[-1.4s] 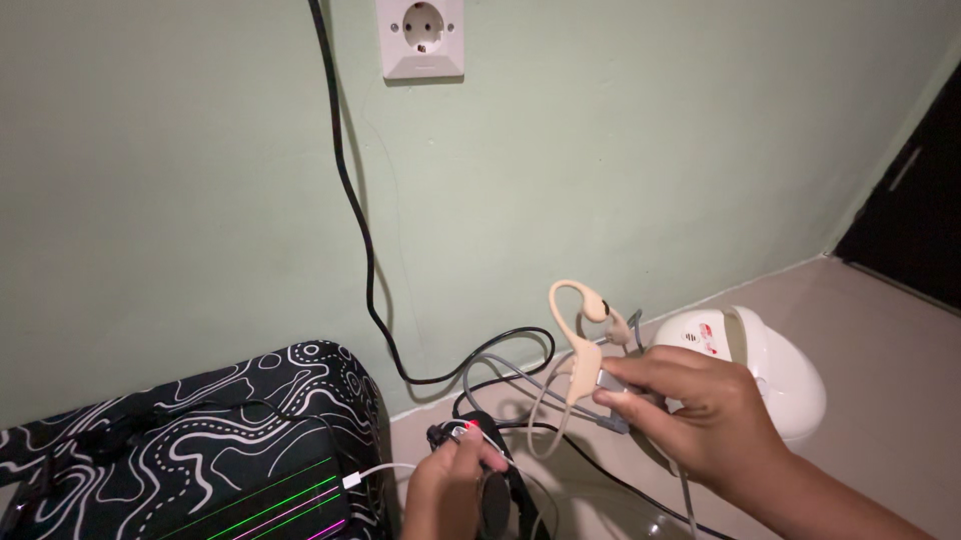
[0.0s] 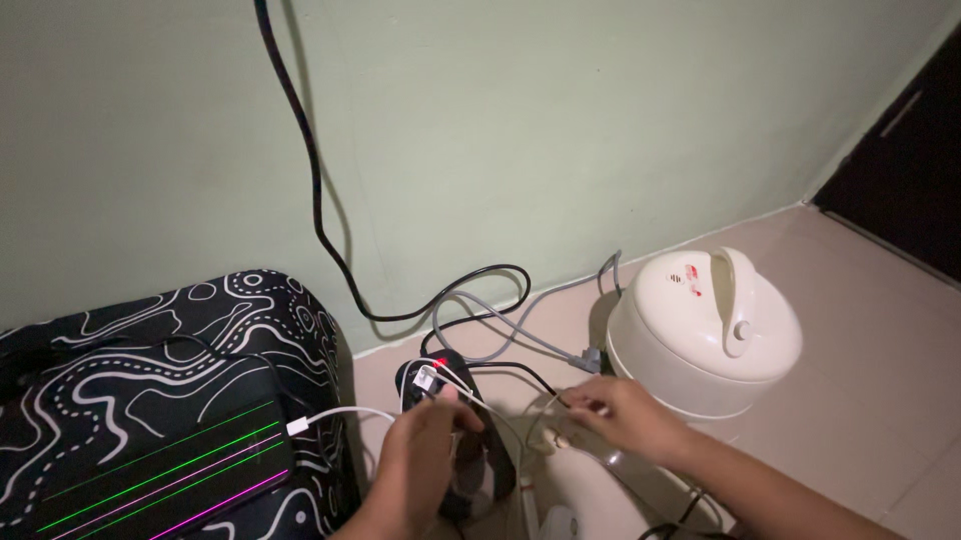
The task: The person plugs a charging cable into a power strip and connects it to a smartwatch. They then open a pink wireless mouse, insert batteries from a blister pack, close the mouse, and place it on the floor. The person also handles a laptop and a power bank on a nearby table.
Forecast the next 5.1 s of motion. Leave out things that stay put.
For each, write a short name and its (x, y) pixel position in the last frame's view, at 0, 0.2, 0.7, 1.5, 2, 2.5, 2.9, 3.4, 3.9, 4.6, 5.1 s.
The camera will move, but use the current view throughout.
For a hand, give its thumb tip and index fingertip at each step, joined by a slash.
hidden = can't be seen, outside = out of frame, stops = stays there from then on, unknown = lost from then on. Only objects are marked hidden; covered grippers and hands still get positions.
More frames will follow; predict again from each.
thin black watch charging cable: (541, 413) (513, 436) (508, 447) (484, 455) (524, 418) (539, 421) (538, 423) (526, 410) (519, 402) (508, 405) (552, 406)
left hand: (448, 396)/(472, 434) (491, 434)/(496, 454) (514, 480)/(514, 510) (472, 466)/(451, 481) (456, 423)/(445, 448) (458, 420)/(453, 445) (464, 422)/(452, 448) (459, 420)/(447, 443) (460, 422)/(450, 445) (462, 420)/(453, 441) (463, 419)/(452, 434)
right hand: (569, 414)/(560, 396) (511, 402)/(492, 416) (505, 364)/(501, 379) (489, 458)/(498, 449) (495, 461)/(508, 457) (487, 463)/(501, 461) (478, 472)/(491, 468) (490, 466)/(491, 465) (504, 455)/(506, 451) (509, 449)/(500, 448) (509, 450)/(505, 456)

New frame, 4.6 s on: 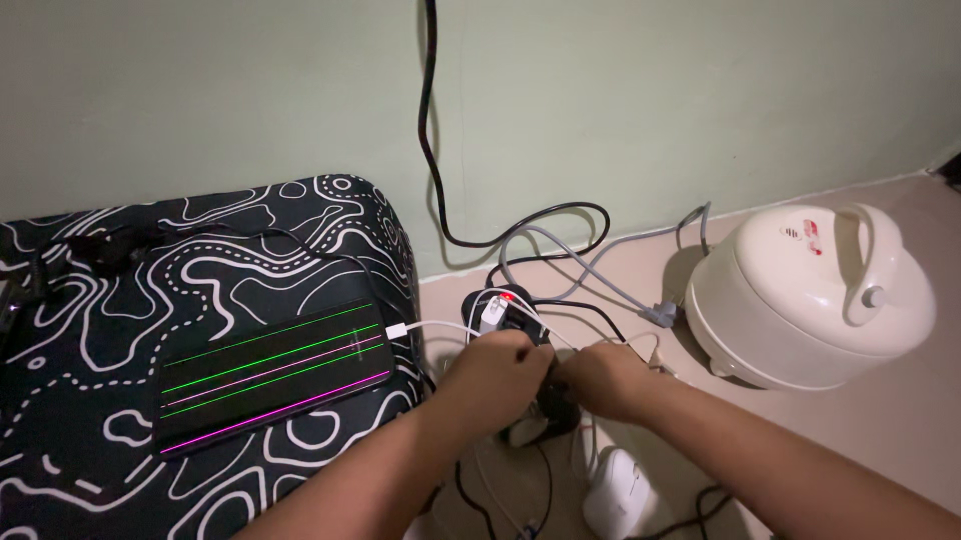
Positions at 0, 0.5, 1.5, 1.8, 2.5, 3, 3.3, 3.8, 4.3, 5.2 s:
thin black watch charging cable: (586, 345) (632, 353) (612, 345) (612, 347) (581, 356) (585, 356) (617, 345) (598, 335) (607, 281) (674, 288)
round smartwatch with pale strap: hidden hidden hidden hidden hidden hidden hidden (565, 338) (569, 305) (533, 266)
left hand: (548, 349)/(531, 370) (550, 348)/(532, 363) (538, 341)/(524, 361) (537, 343)/(524, 362) (546, 348)/(529, 364) (568, 351)/(555, 367) (627, 414)/(599, 412) (571, 284)/(586, 328) (603, 306)/(572, 296) (516, 240)/(568, 280)
right hand: (574, 390)/(564, 389) (571, 391)/(565, 397) (571, 395)/(562, 397) (571, 399)/(561, 398) (557, 511)/(532, 505) (617, 445)/(591, 446) (650, 333)/(632, 332) (615, 352)/(592, 334) (655, 263)/(633, 273) (764, 185)/(749, 167)

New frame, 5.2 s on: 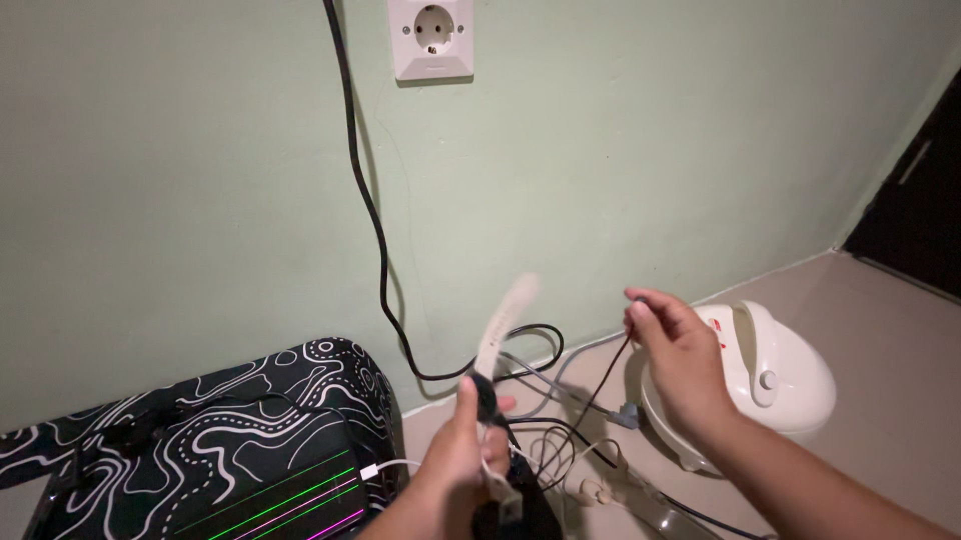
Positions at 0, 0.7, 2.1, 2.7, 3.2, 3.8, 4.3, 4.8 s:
thin black watch charging cable: (592, 399) (535, 435) (537, 445) (549, 433) (558, 440) (549, 457) stops
round smartwatch with pale strap: (482, 397) (486, 382) (487, 382) (485, 379) (505, 381) (513, 390) stops
left hand: (462, 380)/(515, 402) (454, 372)/(499, 413) (472, 371)/(508, 399) (480, 367)/(503, 391) (518, 405)/(494, 354) (491, 418)/(481, 366) stops
right hand: (631, 311)/(621, 296) (506, 376)/(500, 358) (496, 412)/(502, 401) (507, 377)/(504, 376) (526, 340)/(503, 353) (559, 368)/(527, 366) (561, 366)/(532, 363) (565, 362)/(535, 361)

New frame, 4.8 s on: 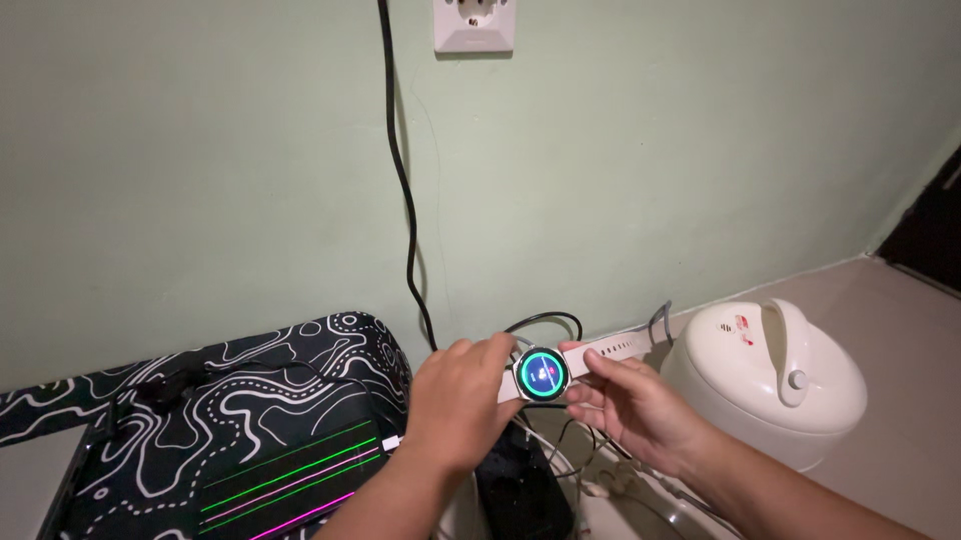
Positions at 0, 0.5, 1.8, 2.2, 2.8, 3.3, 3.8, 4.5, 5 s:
thin black watch charging cable: (571, 447) (580, 471) (571, 463) stops
round smartwatch with pale strap: (542, 374) (565, 413) outside outside stops
small USB LED light stick: hidden hidden outside outside (590, 507) (592, 470) (556, 406) (538, 459) hidden
left hand: (518, 403)/(509, 355) (552, 445)/(537, 408) outside outside outside outside/(535, 529) (523, 438)/(529, 422) (476, 398)/(474, 379) (489, 406)/(485, 388)
right hand: (592, 353)/(561, 350) (610, 379)/(581, 379) outside outside/(596, 526) outside/(596, 526) (610, 458)/(613, 452) (559, 395)/(559, 384) (551, 445)/(553, 439) (551, 502)/(554, 493)

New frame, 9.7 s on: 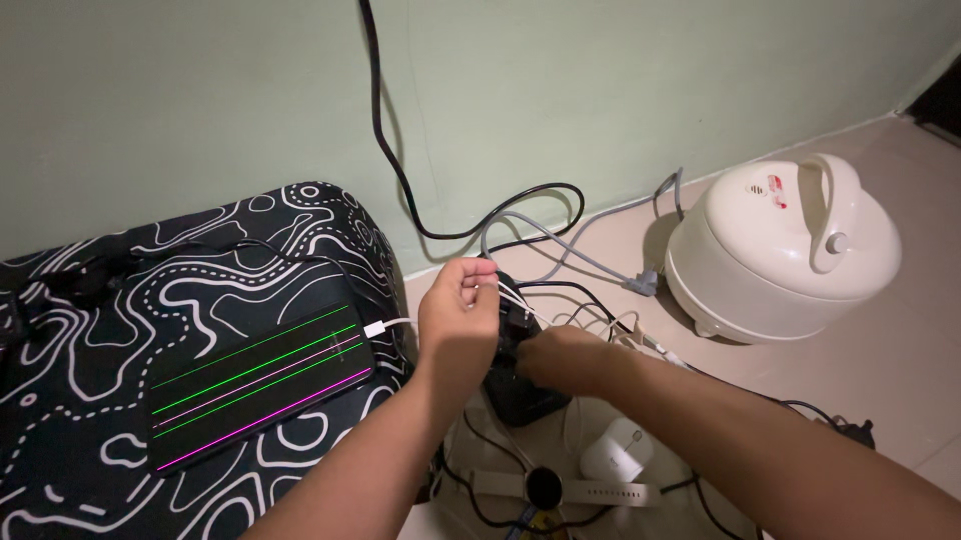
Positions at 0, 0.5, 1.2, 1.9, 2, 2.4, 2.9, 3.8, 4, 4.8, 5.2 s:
small USB LED light stick: hidden hidden hidden (519, 361) (541, 370) (541, 370) (541, 370) (541, 370) (541, 370) hidden hidden
pale pink wireless mouse: (617, 451) (617, 451) (617, 451) (617, 451) (617, 451) (617, 451) (647, 434) (631, 378) (663, 353) hidden hidden
left hand: (493, 278)/(494, 269) (495, 278)/(497, 269) (497, 279)/(499, 269) (499, 279)/(500, 268) (499, 280)/(500, 270) (525, 293)/(509, 274) (654, 438)/(635, 419) (627, 367)/(626, 353) (641, 337)/(655, 323) unknown
right hand: (548, 377)/(537, 375) (548, 371)/(552, 372) (532, 365)/(520, 364) (517, 379)/(532, 352) (524, 365)/(539, 339) (591, 356)/(584, 351) (655, 434)/(649, 415) (669, 472)/(664, 382) (662, 414)/(682, 328) unknown

